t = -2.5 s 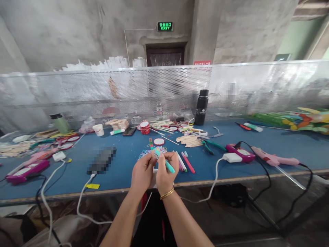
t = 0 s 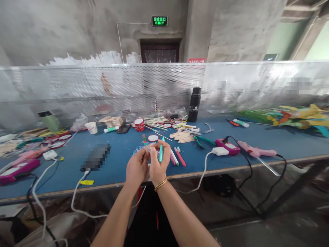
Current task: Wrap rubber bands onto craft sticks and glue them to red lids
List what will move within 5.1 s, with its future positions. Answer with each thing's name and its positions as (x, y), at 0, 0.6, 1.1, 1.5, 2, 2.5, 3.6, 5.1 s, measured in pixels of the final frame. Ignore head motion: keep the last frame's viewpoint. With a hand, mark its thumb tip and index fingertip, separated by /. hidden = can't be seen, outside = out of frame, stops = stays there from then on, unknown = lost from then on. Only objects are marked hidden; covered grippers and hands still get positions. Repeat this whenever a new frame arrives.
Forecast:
teal marker: (161, 152) (180, 146) (181, 145) (168, 173) (164, 190) (163, 187) (183, 153) (183, 157)
craft stick with colored stripes: (145, 143) (143, 141) (141, 146) (141, 159) (129, 162) (132, 163) (138, 153) (144, 169)
left hand: (147, 153)/(149, 159) (146, 149)/(148, 156) (149, 153)/(149, 158) (150, 165)/(150, 170) (142, 162)/(144, 163) (146, 164)/(149, 166) (146, 160)/(146, 166) (150, 171)/(151, 172)
right hand: (155, 149)/(157, 143) (179, 149)/(174, 143) (179, 148)/(175, 143) (154, 176)/(158, 167) (164, 186)/(158, 179) (161, 185)/(160, 182) (185, 155)/(181, 152) unknown

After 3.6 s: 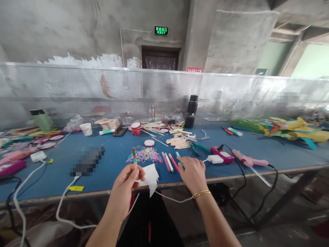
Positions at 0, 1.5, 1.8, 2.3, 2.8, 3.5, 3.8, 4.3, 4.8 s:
craft stick with colored stripes: (135, 158) (140, 175) (147, 180) (148, 183) (145, 190) (135, 183) (143, 187) (145, 188) (144, 189)
pink glue gun: (247, 161) hidden (217, 197) (178, 202) (175, 203) (173, 218) (175, 231) (172, 228) (170, 228)
left hand: (142, 166)/(142, 173) (146, 179)/(146, 180) (152, 182)/(154, 183) (150, 192)/(151, 182) (142, 187)/(144, 183) (133, 177)/(133, 178) (141, 180)/(141, 182) (143, 181)/(143, 183) (143, 182)/(142, 185)

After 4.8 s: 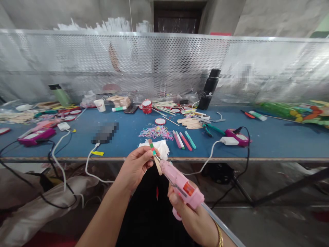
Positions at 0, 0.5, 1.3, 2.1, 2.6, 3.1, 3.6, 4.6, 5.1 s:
craft stick with colored stripes: (155, 156) (154, 156) (150, 154) (145, 152) (149, 155) (152, 156) (152, 157) (146, 153) (147, 154)
pink glue gun: (182, 186) (180, 187) (178, 190) (179, 188) (179, 187) (179, 186) (177, 185) (176, 189) (176, 188)
left hand: (155, 151)/(153, 154) (152, 151)/(151, 152) (149, 148)/(149, 151) (144, 146)/(145, 147) (149, 148)/(148, 152) (151, 151)/(151, 153) (151, 151)/(150, 153) (144, 147)/(145, 149) (146, 148)/(145, 150)
right hand: (169, 190)/(173, 202) (168, 192)/(171, 201) (166, 197)/(172, 205) unknown

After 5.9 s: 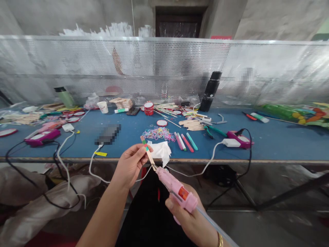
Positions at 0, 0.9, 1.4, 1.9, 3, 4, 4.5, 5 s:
craft stick with colored stripes: (149, 153) (146, 151) (146, 151) (146, 151) (146, 151) (144, 147) stops
pink glue gun: (177, 190) (177, 192) (177, 193) (179, 194) (177, 194) (202, 139) (201, 142) (204, 142)
left hand: (147, 147)/(147, 150) (145, 146)/(145, 148) (144, 145)/(144, 147) (144, 146)/(144, 147) (144, 146)/(145, 148) (142, 140)/(141, 141) stops
right hand: (165, 197)/(170, 208) (165, 200)/(170, 206) (166, 201)/(169, 206) (167, 202)/(168, 208) (166, 200)/(171, 209) (207, 141)/(205, 137) (208, 144)/(202, 139) (204, 149)/(201, 151)

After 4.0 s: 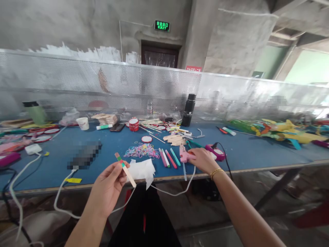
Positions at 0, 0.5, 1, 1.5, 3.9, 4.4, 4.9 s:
craft stick with colored stripes: (126, 170) (126, 171) (124, 173) (134, 182) (180, 164) (168, 169) (146, 184)
red lid with white center: (147, 139) (147, 139) (147, 139) (147, 139) (148, 130) (140, 197) (130, 206)
left hand: (124, 163)/(124, 164) (124, 164)/(125, 165) (124, 166)/(124, 164) (131, 171)/(133, 173) (150, 124)/(147, 122) (141, 179)/(138, 180) (134, 183)/(138, 185)
right hand: (190, 158)/(188, 154) (191, 160)/(186, 155) (185, 167)/(184, 169) (146, 193)/(137, 202) (182, 170)/(175, 174) (172, 180)/(164, 179) (150, 198)/(144, 201)

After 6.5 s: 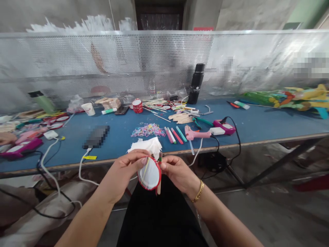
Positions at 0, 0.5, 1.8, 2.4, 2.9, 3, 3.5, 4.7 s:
craft stick with colored stripes: (160, 174) (162, 153) (153, 159) (151, 157) (153, 156) (152, 157) (151, 158) hidden
left hand: (150, 158)/(151, 160) (148, 166)/(146, 169) (145, 164)/(145, 166) (145, 162)/(144, 167) (148, 167)/(142, 158) (151, 170)/(142, 158) (149, 168)/(139, 158) unknown
right hand: (162, 163)/(161, 165) (163, 151)/(163, 151) (154, 160)/(153, 162) (151, 168)/(152, 154) (154, 165)/(154, 151) (154, 165)/(155, 150) (153, 167)/(153, 151) (165, 145)/(164, 139)

